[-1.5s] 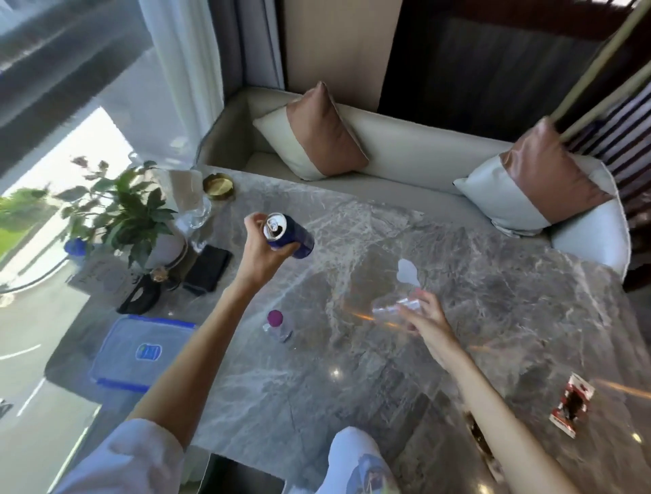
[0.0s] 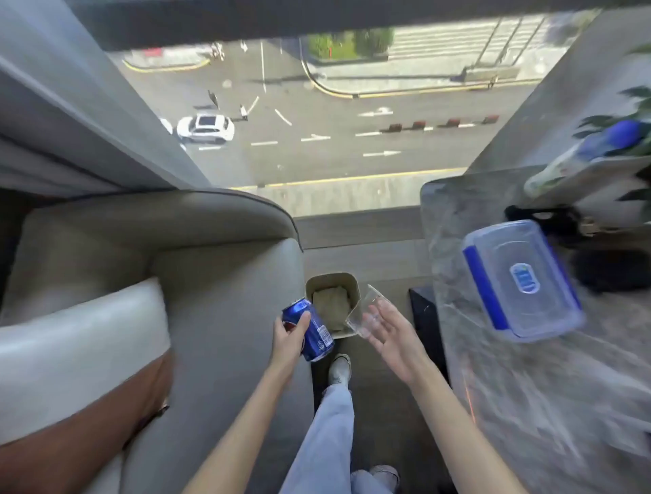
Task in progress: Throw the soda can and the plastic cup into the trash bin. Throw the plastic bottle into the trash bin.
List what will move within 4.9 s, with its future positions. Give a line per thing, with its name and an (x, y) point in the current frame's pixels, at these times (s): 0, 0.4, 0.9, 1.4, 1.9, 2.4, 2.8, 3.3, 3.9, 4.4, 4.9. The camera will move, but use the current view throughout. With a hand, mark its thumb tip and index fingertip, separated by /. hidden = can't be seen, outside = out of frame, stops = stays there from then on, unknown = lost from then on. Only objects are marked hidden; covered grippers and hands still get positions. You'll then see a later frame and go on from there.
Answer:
blue Pepsi can: (310, 330) (323, 318) (323, 302) (324, 314) stops
clear plastic cup: (366, 312) (348, 303) (345, 296) hidden hidden hidden hidden hidden hidden hidden hidden
clear plastic bottle with purple cap: outside outside outside outside outside outside outside outside outside outside (527, 385)
left hand: (310, 314)/(302, 311) (326, 300)/(317, 298) (330, 296)/(310, 292) (321, 304)/(324, 301) (464, 467)/(469, 445) outside outside outside outside outside (480, 349)/(480, 342)
right hand: (377, 306)/(373, 302) (345, 294)/(352, 298) (337, 294)/(356, 293) (336, 302)/(348, 287) (510, 489)/(506, 464) outside outside outside outside outside outside/(636, 412)

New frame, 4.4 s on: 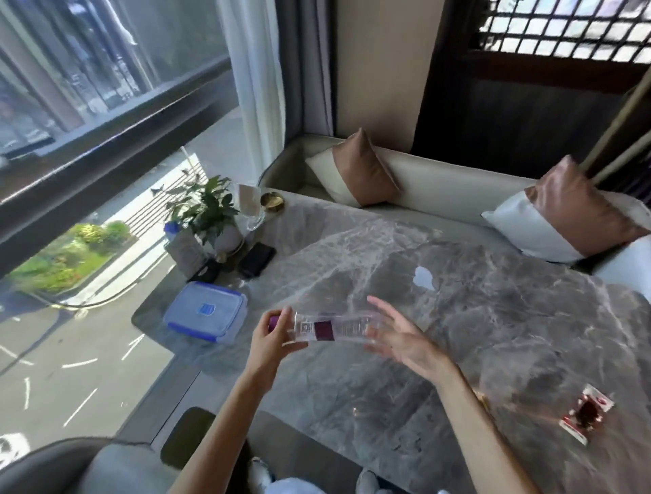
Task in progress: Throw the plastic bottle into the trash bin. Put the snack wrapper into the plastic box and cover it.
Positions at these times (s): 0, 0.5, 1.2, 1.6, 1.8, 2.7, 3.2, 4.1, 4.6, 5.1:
clear plastic bottle with purple cap: (328, 328) (169, 363) (145, 440) (189, 449) (203, 451) (214, 445) stops
left hand: (290, 311)/(296, 317) (113, 378)/(118, 375) (90, 465)/(92, 465) (148, 471)/(151, 473) (164, 467)/(168, 466) (189, 434)/(188, 439) (156, 448)/(161, 447) (263, 312)/(265, 311) (348, 259)/(345, 258) (337, 278)/(336, 283)
right hand: (367, 328)/(365, 303) (188, 335)/(195, 330) (150, 413)/(149, 415) (184, 420)/(192, 420) (202, 426)/(207, 427) (204, 435)/(204, 440) (185, 434)/(191, 422) (310, 306)/(318, 301) (419, 279)/(423, 274) (400, 300)/(404, 299)

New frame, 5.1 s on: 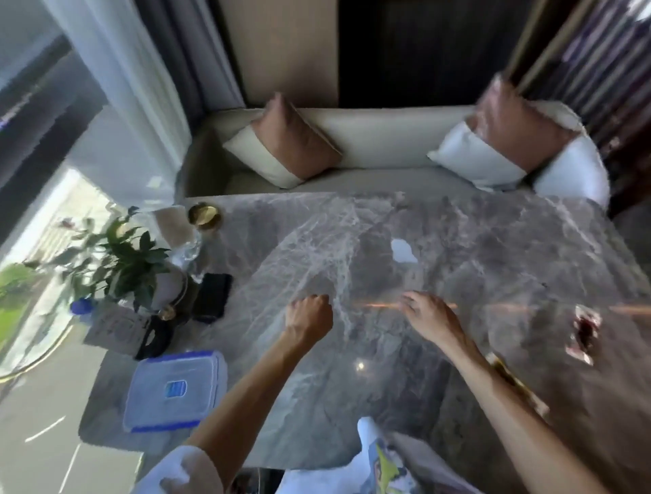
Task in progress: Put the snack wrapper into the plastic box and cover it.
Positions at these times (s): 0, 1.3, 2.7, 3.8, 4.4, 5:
clear plastic box with blue clips: (175, 393) (202, 385) (401, 376) (386, 371) (389, 372) (358, 362)
clear box lid with blue label: (175, 388) (195, 383) (403, 370) (387, 366) (420, 364) (436, 378)
left hand: (322, 305)/(322, 308) (145, 403)/(153, 387) (376, 364)/(371, 358) (355, 364)/(358, 354) (366, 337)/(360, 324) (332, 384)/(326, 374)
right hand: (400, 304)/(401, 298) (221, 369)/(225, 368) (443, 366)/(438, 370) (406, 364)/(412, 362) (446, 363)/(447, 356) (461, 381)/(467, 376)

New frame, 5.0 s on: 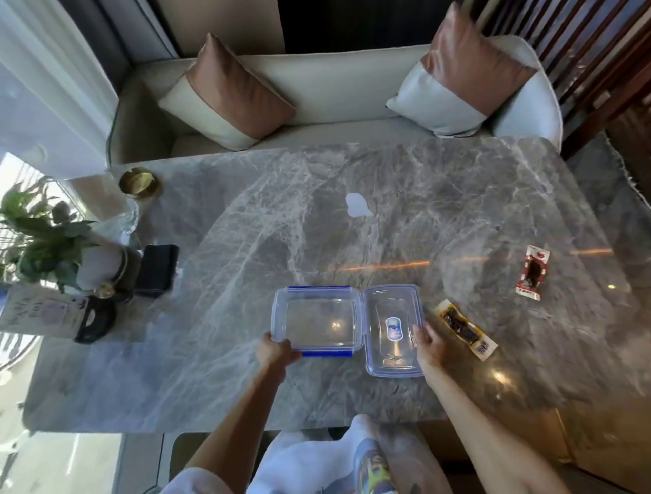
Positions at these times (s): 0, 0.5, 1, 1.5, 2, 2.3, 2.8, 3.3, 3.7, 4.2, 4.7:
yellow snack wrapper: (466, 329) (465, 326) (453, 333) (498, 293) (504, 292) (478, 310) (470, 328) (402, 309) (326, 313) (334, 316) (333, 314)
red and white snack wrapper: (532, 272) (532, 272) (532, 272) (532, 272) (532, 272) (503, 296) (498, 317) (403, 323) (323, 328) (328, 328) (330, 328)
left hand: (287, 345)/(281, 335) (327, 320)/(313, 298) (448, 310)/(443, 301) (532, 259)/(523, 257) (547, 263)/(553, 253) (509, 284)/(499, 269) (479, 314)/(484, 304) (400, 316)/(396, 303) (295, 322)/(296, 322) (307, 325)/(310, 319) (307, 320)/(311, 317)
right hand: (416, 329)/(423, 324) (454, 330)/(459, 329) (486, 341)/(491, 355) (534, 295)/(539, 299) (538, 297)/(541, 305) (538, 315)/(539, 315) (521, 327)/(522, 321) (449, 309)/(448, 307) (346, 327)/(340, 322) (333, 327)/(346, 322) (341, 327)/(341, 315)

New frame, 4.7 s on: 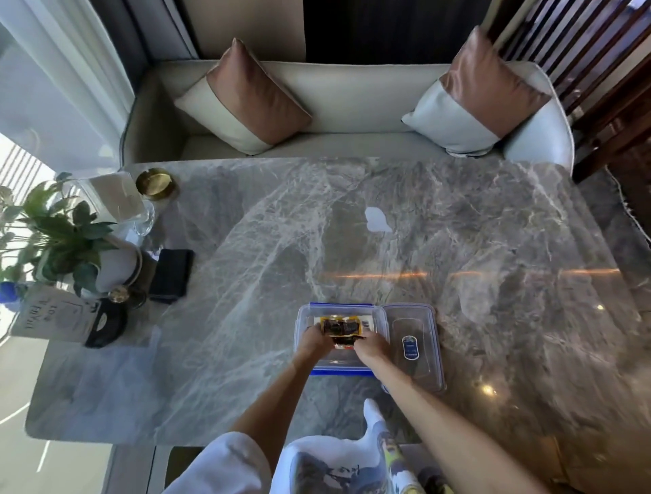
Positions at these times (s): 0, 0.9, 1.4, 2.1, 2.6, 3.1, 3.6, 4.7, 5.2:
clear box lid with blue label: (411, 347) (411, 347) (411, 347) (411, 347) (411, 347) (411, 343) (428, 301) (346, 338) (349, 339)
yellow snack wrapper: (343, 327) (345, 343) (346, 349) (346, 350) (323, 354) (323, 354) (323, 354) hidden hidden
red and white snack wrapper: (344, 342) (344, 358) (345, 360) (344, 337) (328, 336) (328, 336) (328, 336) hidden hidden
left hand: (329, 336)/(330, 332) (339, 356)/(325, 334) (336, 356)/(322, 343) (330, 349)/(326, 320) (373, 314)/(381, 298) (402, 312)/(407, 294) (395, 280)/(385, 271) (308, 350)/(307, 341) (307, 347)/(300, 318)
right hand: (362, 345)/(360, 331) (360, 352)/(361, 324) (360, 352)/(362, 339) (359, 351)/(367, 332) (431, 367)/(424, 361) (434, 394)/(435, 390) (465, 331)/(471, 319) (387, 336)/(389, 316) (388, 336)/(394, 316)

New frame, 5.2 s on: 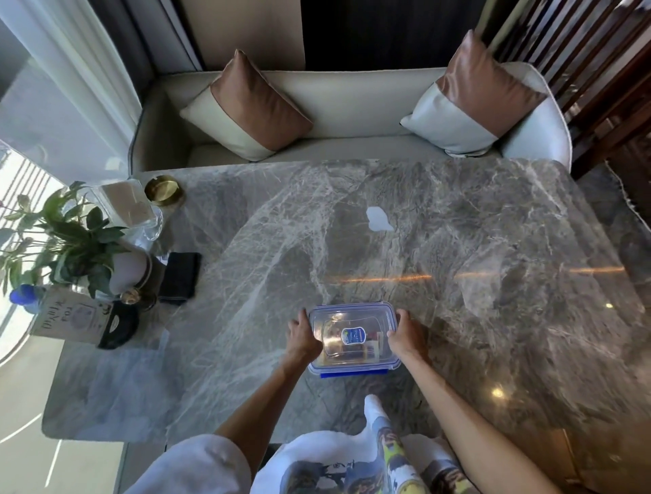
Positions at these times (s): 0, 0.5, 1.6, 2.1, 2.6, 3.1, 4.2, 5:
clear plastic box with blue clips: (353, 342) (353, 342) (353, 342) (353, 342) (353, 342) (353, 342) (365, 339) (151, 366)
clear box lid with blue label: (354, 336) (352, 334) (351, 333) (352, 331) (351, 332) (352, 330) (364, 334) (147, 364)
left hand: (313, 343)/(306, 316) (344, 312)/(336, 296) (331, 398)/(331, 341) (315, 365)/(330, 337) (333, 376)/(331, 339) (328, 366)/(336, 338) (347, 339)/(339, 333) (111, 381)/(116, 375)
right hand: (392, 331)/(398, 311) (357, 342)/(360, 306) (361, 405)/(362, 350) (368, 378)/(362, 342) (366, 378)/(365, 343) (365, 369)/(364, 343) (385, 339)/(382, 335) (162, 378)/(167, 362)

